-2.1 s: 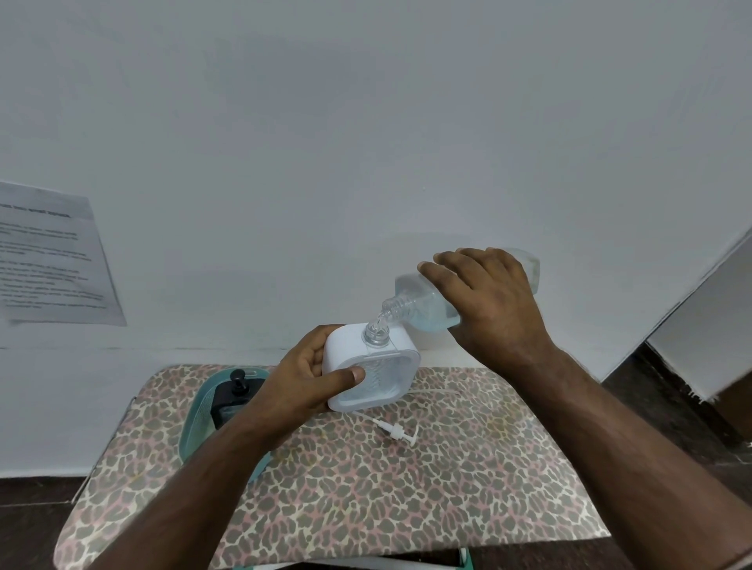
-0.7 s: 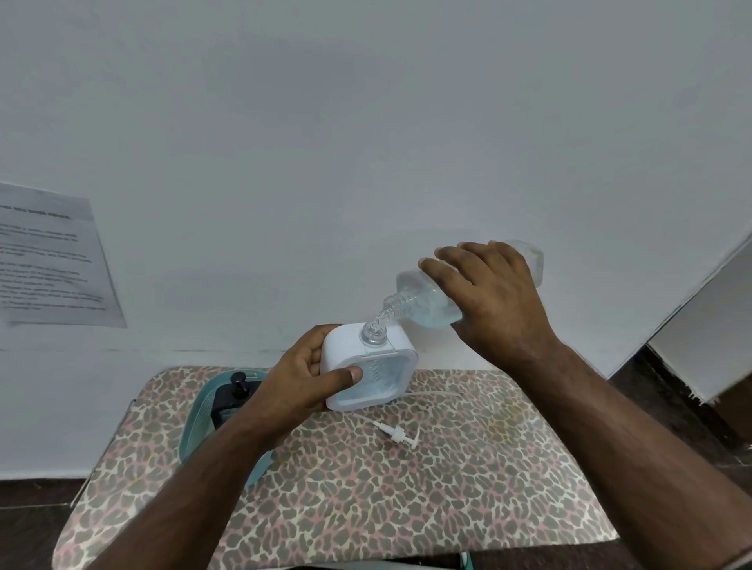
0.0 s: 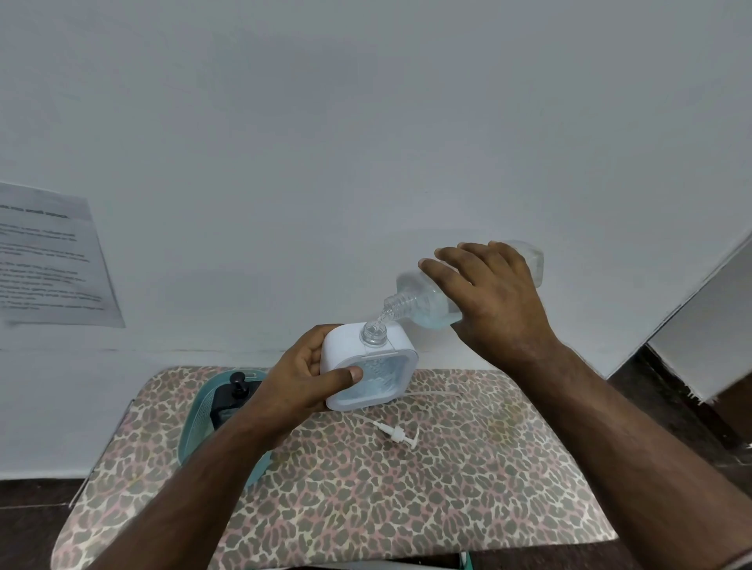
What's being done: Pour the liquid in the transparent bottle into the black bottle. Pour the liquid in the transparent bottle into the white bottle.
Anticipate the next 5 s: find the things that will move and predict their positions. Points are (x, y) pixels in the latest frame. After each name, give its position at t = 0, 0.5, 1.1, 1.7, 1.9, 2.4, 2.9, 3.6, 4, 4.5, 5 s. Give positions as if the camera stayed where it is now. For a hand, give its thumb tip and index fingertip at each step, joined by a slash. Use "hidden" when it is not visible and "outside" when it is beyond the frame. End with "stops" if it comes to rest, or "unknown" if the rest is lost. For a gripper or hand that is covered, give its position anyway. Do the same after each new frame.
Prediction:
transparent plastic bottle: (454, 289) (453, 290) (445, 302) (451, 393) (452, 409) (451, 416) stops
white dispenser bottle: (370, 367) (370, 367) (372, 368) (362, 407) (356, 418) (360, 443) (357, 442) (333, 446) (332, 433) (352, 404) (368, 379)
white pump cap: (397, 434) (397, 434) (397, 434) (397, 434) (397, 434) (397, 434) (397, 434) (395, 428) (403, 364) (379, 334) (376, 316)
left hand: (359, 371)/(356, 331) (360, 369)/(354, 331) (359, 371)/(356, 334) (349, 429)/(348, 386) (347, 442)/(343, 400) (352, 465)/(348, 429) (346, 464)/(345, 427) (322, 470)/(319, 432) (326, 449)/(319, 414) (347, 405)/(340, 369) (357, 371)/(353, 335)
right hand: (460, 298)/(434, 261) (457, 301)/(432, 261) (436, 309)/(427, 265) (441, 400)/(467, 371) (441, 419)/(466, 392) (457, 446)/(477, 404) (434, 458)/(438, 462) (392, 419)/(390, 430) (397, 367)/(401, 353) (367, 344)/(378, 310) (350, 337)/(366, 285)

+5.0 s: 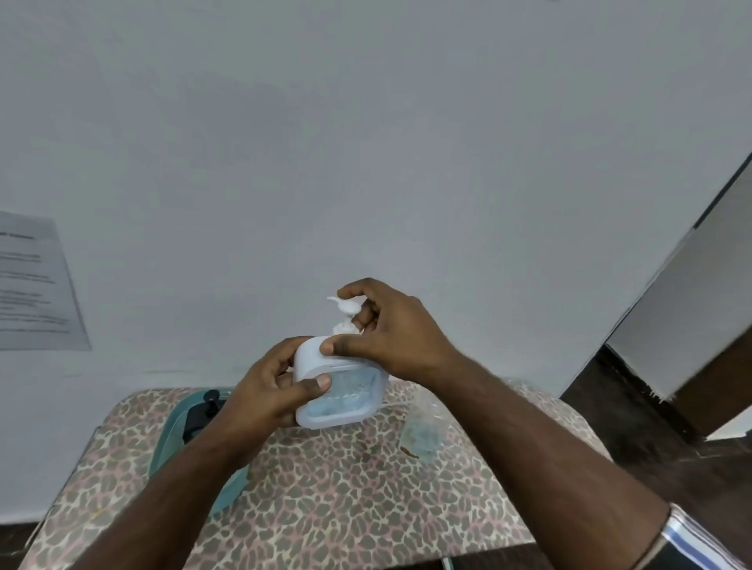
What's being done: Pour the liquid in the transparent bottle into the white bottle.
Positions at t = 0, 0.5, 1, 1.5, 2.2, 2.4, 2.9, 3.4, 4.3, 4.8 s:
white dispenser bottle: (341, 383) (345, 370) (342, 372) (340, 372) (338, 376) (326, 384) (253, 439) (203, 447) stops
white pump cap: (347, 322) (350, 315) (351, 318) (349, 321) (347, 322) (341, 340) (258, 407) (201, 424) stops
black dispenser bottle: (281, 390) (281, 390) (281, 390) (281, 390) (281, 390) (281, 390) (281, 390) (281, 390) (281, 390) (304, 414)
black pump cap: (282, 372) (282, 372) (282, 372) (282, 372) (282, 372) (282, 372) (282, 372) (282, 372) (282, 372) (297, 382)
left hand: (330, 376)/(326, 342) (337, 370)/(331, 334) (336, 371)/(329, 333) (333, 372)/(327, 335) (336, 370)/(324, 338) (326, 383)/(314, 350) (224, 463)/(208, 424) (160, 473)/(177, 449) (162, 429)/(167, 421) (275, 413)/(266, 376)
right hand: (323, 343)/(337, 294) (341, 336)/(354, 266) (337, 338)/(358, 261) (332, 339)/(364, 258) (331, 337)/(347, 279) (322, 355)/(341, 302) (269, 453)/(263, 414) (218, 455)/(221, 422) (302, 403)/(305, 375) (317, 408)/(313, 385)

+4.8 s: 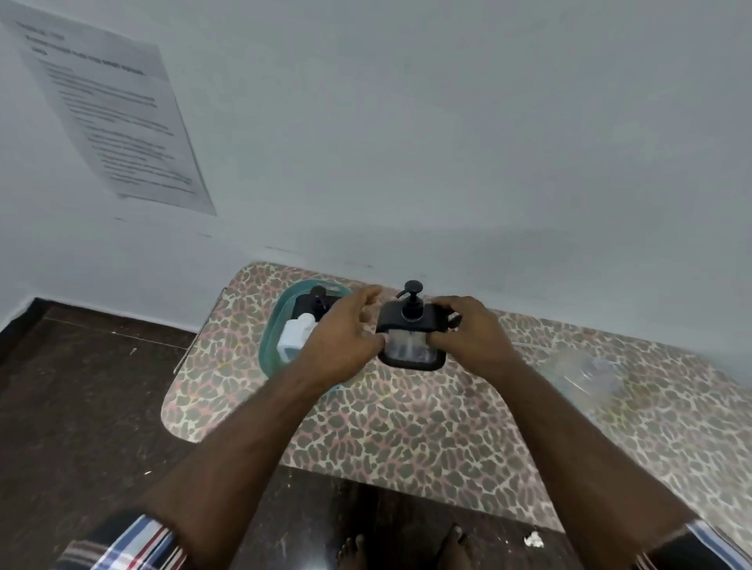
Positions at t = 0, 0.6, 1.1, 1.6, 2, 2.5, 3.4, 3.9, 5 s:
transparent plastic bottle: (579, 381) (579, 381) (579, 381) (579, 381) (579, 381) (579, 381) (579, 381) (579, 381) (633, 294)
black dispenser bottle: (412, 336) (489, 389) (515, 395) (517, 366) (506, 362) (493, 356) (430, 367) (455, 368) (497, 363)
black pump cap: (412, 301) (502, 302) (540, 299) (547, 276) (542, 273) (591, 248) (488, 402) (480, 413) (480, 413)
left hand: (383, 337)/(379, 289) (479, 377)/(486, 325) (508, 376)/(515, 311) (516, 354)/(513, 293) (511, 351)/(506, 287) (494, 347)/(489, 289) (425, 372)/(418, 337) (448, 380)/(441, 338) (487, 356)/(486, 293)
right hand: (432, 340)/(430, 310) (483, 340)/(504, 263) (546, 335)/(559, 207) (529, 321)/(576, 189) (516, 302)/(567, 218) (578, 273)/(631, 186) (487, 407)/(498, 405) (562, 417)/(609, 411) (629, 327)/(650, 241)

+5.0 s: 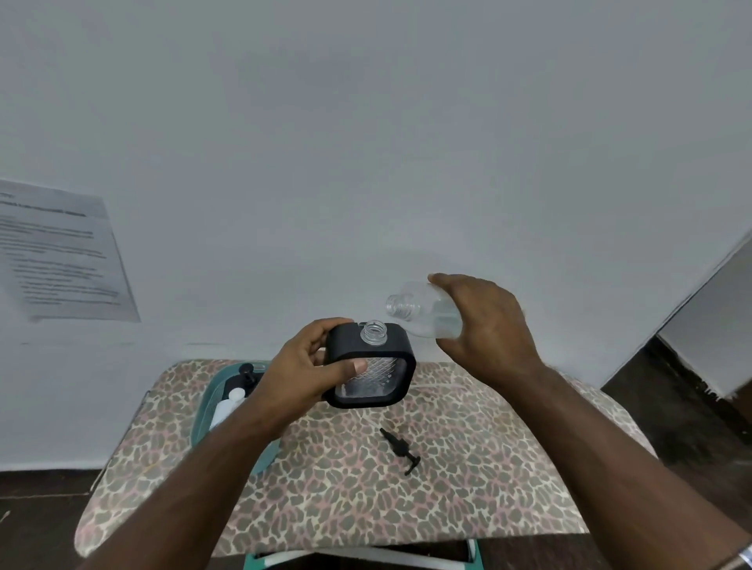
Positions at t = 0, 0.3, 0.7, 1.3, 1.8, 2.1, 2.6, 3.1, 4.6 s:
transparent plastic bottle: (441, 311) (443, 307) (451, 301) (457, 296) (459, 293) (461, 289) (463, 286) (463, 284) (458, 279)
right hand: (444, 331)/(436, 280) (446, 319)/(432, 273) (455, 314)/(433, 267) (471, 310)/(438, 262) (480, 305)/(439, 260) (477, 305)/(439, 258) (480, 306)/(442, 256) (480, 305)/(441, 254) (475, 300)/(435, 249)

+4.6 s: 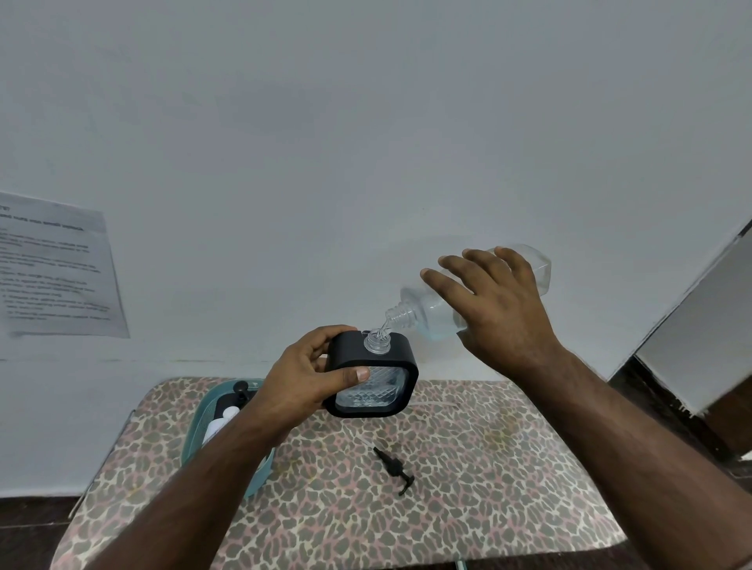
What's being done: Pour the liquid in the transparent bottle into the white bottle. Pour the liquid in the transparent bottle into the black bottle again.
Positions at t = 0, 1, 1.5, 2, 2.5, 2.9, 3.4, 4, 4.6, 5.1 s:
transparent plastic bottle: (458, 300) (458, 294) (459, 293) (458, 291) (453, 286) (448, 288) (422, 372) (417, 410) (416, 421) (416, 421)
black dispenser bottle: (371, 375) (372, 372) (372, 372) (371, 373) (370, 371) (369, 368) (356, 394) (344, 453) stops
black pump cap: (394, 467) (394, 467) (394, 467) (394, 467) (394, 467) (394, 467) (394, 467) (394, 467) (394, 467) (400, 447)
left hand: (368, 371)/(361, 331) (369, 368)/(361, 328) (368, 369)/(361, 330) (367, 369)/(360, 330) (367, 370)/(359, 329) (366, 368)/(358, 328) (350, 409)/(345, 368) (335, 475)/(332, 439) (330, 489)/(331, 449) (334, 479)/(332, 446)
right hand: (473, 320)/(437, 271) (479, 309)/(436, 267) (480, 298)/(436, 265) (477, 289)/(432, 264) (467, 281)/(424, 264) (460, 289)/(417, 268) (410, 385)/(432, 347) (408, 422)/(429, 390) (394, 458)/(400, 468) (391, 456)/(402, 450)

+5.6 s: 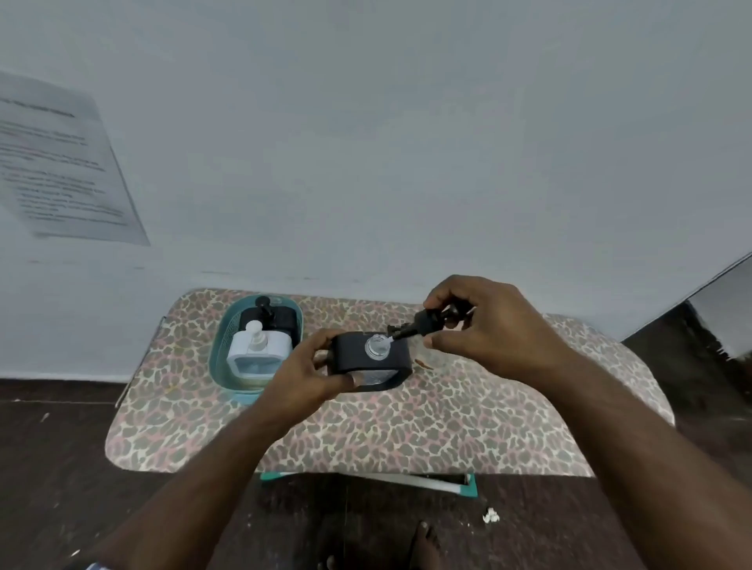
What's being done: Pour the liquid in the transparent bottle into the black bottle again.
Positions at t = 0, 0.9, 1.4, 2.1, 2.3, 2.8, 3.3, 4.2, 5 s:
black dispenser bottle: (370, 361) (380, 328) (384, 319) (387, 314) (389, 315) (390, 314) (390, 330) (371, 326) (245, 354)
black pump cap: (430, 321) (394, 280) (398, 272) (397, 266) (406, 270) (409, 266) (405, 272) (388, 289) (245, 326)
left hand: (358, 380)/(355, 340) (369, 335)/(362, 290) (375, 330)/(366, 281) (372, 324)/(367, 279) (375, 328)/(369, 280) (382, 328)/(373, 279) (384, 322)/(377, 285) (362, 333)/(356, 293) (210, 347)/(211, 335)
right hand: (427, 340)/(428, 311) (395, 306)/(402, 219) (398, 296)/(412, 200) (392, 296)/(423, 191) (399, 288)/(413, 197) (397, 287)/(422, 203) (391, 294)/(410, 209) (381, 311)/(408, 231) (261, 367)/(263, 336)

